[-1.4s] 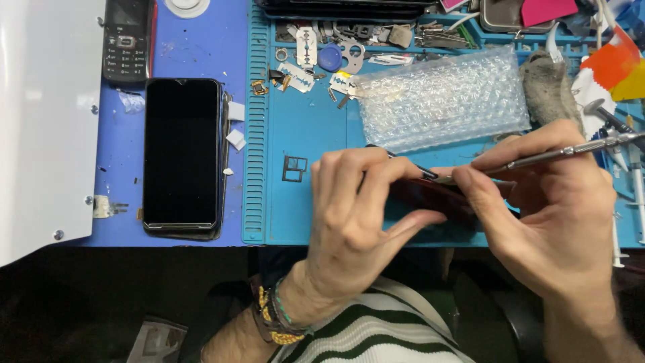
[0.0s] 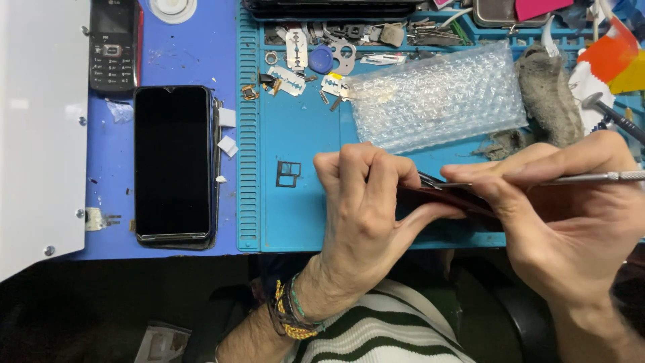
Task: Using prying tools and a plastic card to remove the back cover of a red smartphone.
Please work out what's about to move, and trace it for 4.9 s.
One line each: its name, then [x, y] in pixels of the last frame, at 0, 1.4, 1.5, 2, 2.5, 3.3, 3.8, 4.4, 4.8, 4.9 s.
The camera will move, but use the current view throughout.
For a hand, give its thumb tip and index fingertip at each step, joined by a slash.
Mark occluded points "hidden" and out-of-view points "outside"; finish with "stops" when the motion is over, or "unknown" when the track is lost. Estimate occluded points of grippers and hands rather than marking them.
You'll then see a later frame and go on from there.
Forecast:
red smartphone: [443, 198] [443, 195] [450, 198] [458, 194] [461, 197] [465, 189] [452, 169] [473, 191] [509, 235] [513, 255]
metal scalpel-style pry tool: [554, 180] [586, 163] [593, 167] [587, 147] [592, 150] [596, 165] [608, 156] [632, 144] outside outside
left hand: [458, 208]/[422, 177] [441, 206]/[447, 173] [433, 201]/[444, 176] [462, 210]/[450, 176] [488, 209]/[453, 182] [469, 172]/[457, 160] [434, 199]/[440, 116] [461, 211]/[486, 175] [499, 269]/[525, 319] [516, 289]/[550, 355]
right hand: [485, 181]/[541, 164] [482, 178]/[533, 165] [480, 183]/[532, 170] [480, 169]/[526, 152] [495, 168]/[545, 154] [554, 156]/[598, 143] [529, 151]/[563, 139] [571, 143]/[578, 130] outside outside

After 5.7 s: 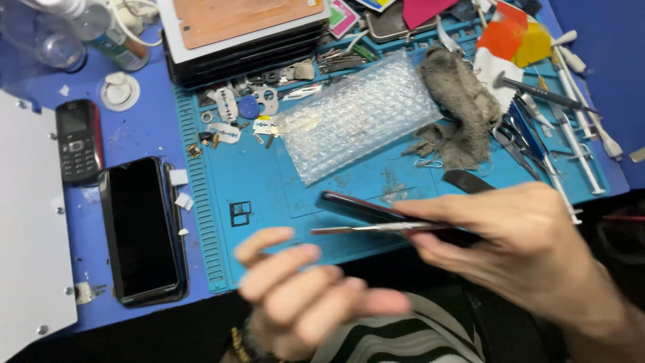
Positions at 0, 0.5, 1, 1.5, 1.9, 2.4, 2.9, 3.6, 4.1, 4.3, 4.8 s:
red smartphone: [398, 217] [404, 226] [373, 223] [363, 211] [360, 211] [355, 210] [349, 211] [344, 216] stops
metal scalpel-style pry tool: [403, 227] [379, 234] [448, 165] [493, 119] [493, 119] [493, 119] [493, 119] hidden hidden hidden hidden
black plastic pry card: [469, 183] [469, 183] [469, 183] [425, 175] [436, 182] hidden hidden hidden hidden hidden hidden
left hand: [389, 275]/[369, 285] [364, 234]/[362, 213] [355, 227]/[354, 213] [344, 224]/[328, 217] [345, 228]/[329, 207] [340, 228]/[329, 211] [338, 226]/[333, 209] [335, 228]/[330, 216] stops
right hand: [422, 245]/[405, 205] [397, 239]/[386, 222] [532, 141]/[531, 123] [488, 184]/[483, 163] [487, 191]/[480, 169] [493, 219]/[484, 207] [430, 237]/[401, 218] [383, 233]/[360, 217] [383, 229]/[361, 220] [382, 227]/[354, 220] [403, 238]/[386, 221]

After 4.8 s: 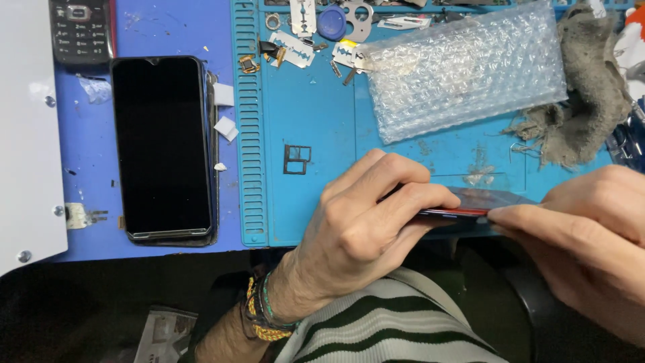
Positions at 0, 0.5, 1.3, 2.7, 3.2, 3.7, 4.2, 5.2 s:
red smartphone: [472, 204] [471, 202] [472, 198] [420, 219] [457, 193] [416, 197] [450, 192] [440, 196]
left hand: [439, 212]/[450, 197] [442, 212]/[456, 201] [444, 211]/[463, 199] [450, 217]/[471, 204] [443, 198]/[453, 185] [429, 199]/[451, 180] [435, 198]/[451, 183] [435, 206]/[446, 190]
right hand: [503, 235]/[497, 213] [493, 241]/[484, 213] [474, 224]/[459, 205] [461, 226]/[453, 207] [489, 202]/[475, 187] [451, 200]/[437, 192] [481, 205]/[458, 183] [479, 221]/[454, 195]

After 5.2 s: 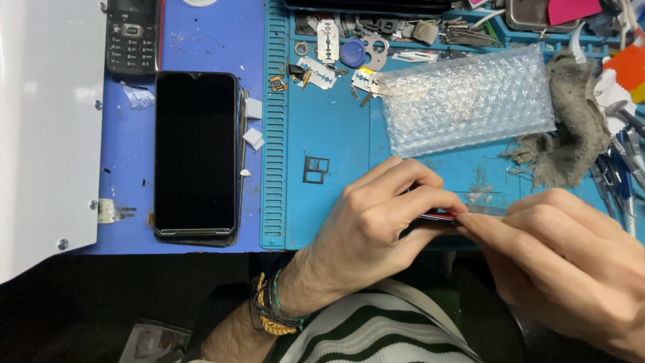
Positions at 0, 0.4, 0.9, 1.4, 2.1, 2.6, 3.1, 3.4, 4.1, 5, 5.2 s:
red smartphone: [451, 214] [431, 217] [436, 213] [434, 214] [421, 228] [430, 216] [439, 214] [424, 221] [433, 214] [422, 228] [450, 219]
left hand: [446, 224]/[458, 208] [435, 224]/[455, 210] [442, 221]/[455, 208] [438, 220]/[458, 207] [434, 219]/[458, 204] [438, 219]/[458, 207] [442, 221]/[461, 208] [437, 218]/[463, 205] [443, 219]/[462, 207] [438, 222]/[467, 207] [452, 225]/[468, 211]
right hand: [485, 240]/[464, 214] [469, 227]/[454, 210] [469, 227]/[456, 210] [470, 226]/[450, 210] [448, 224]/[438, 211] [465, 222]/[450, 210] [473, 220]/[458, 208] [457, 223]/[447, 210] [469, 223]/[454, 210] [454, 224]/[443, 212] [492, 234]/[470, 212]

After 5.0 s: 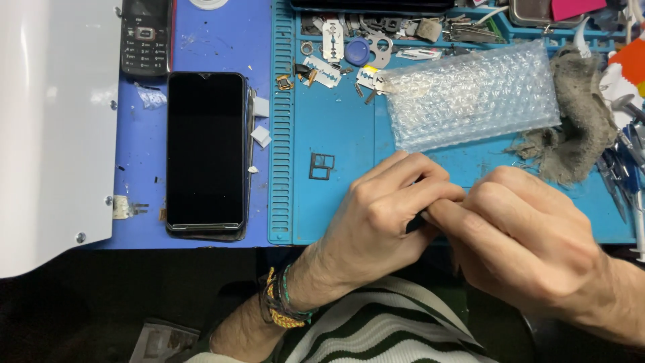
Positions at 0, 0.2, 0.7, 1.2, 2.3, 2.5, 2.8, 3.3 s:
red smartphone: [417, 221] [444, 211] [441, 211] [427, 213] [458, 213] [473, 215] [483, 216] [510, 202]
black plastic pry card: hidden hidden hidden hidden hidden hidden [553, 210] [591, 251]
left hand: [433, 214]/[460, 199] [447, 217]/[462, 202] [449, 217]/[459, 205] [442, 216]/[459, 202] [445, 218]/[455, 202] [450, 218]/[455, 200] [457, 221]/[459, 206] [498, 232]/[517, 222]
right hand: [448, 216]/[436, 204] [487, 226]/[464, 204] [485, 218]/[462, 204] [467, 218]/[451, 206] [501, 231]/[492, 215] [571, 229]/[572, 209] [570, 216]/[574, 181] [568, 257]/[612, 234]

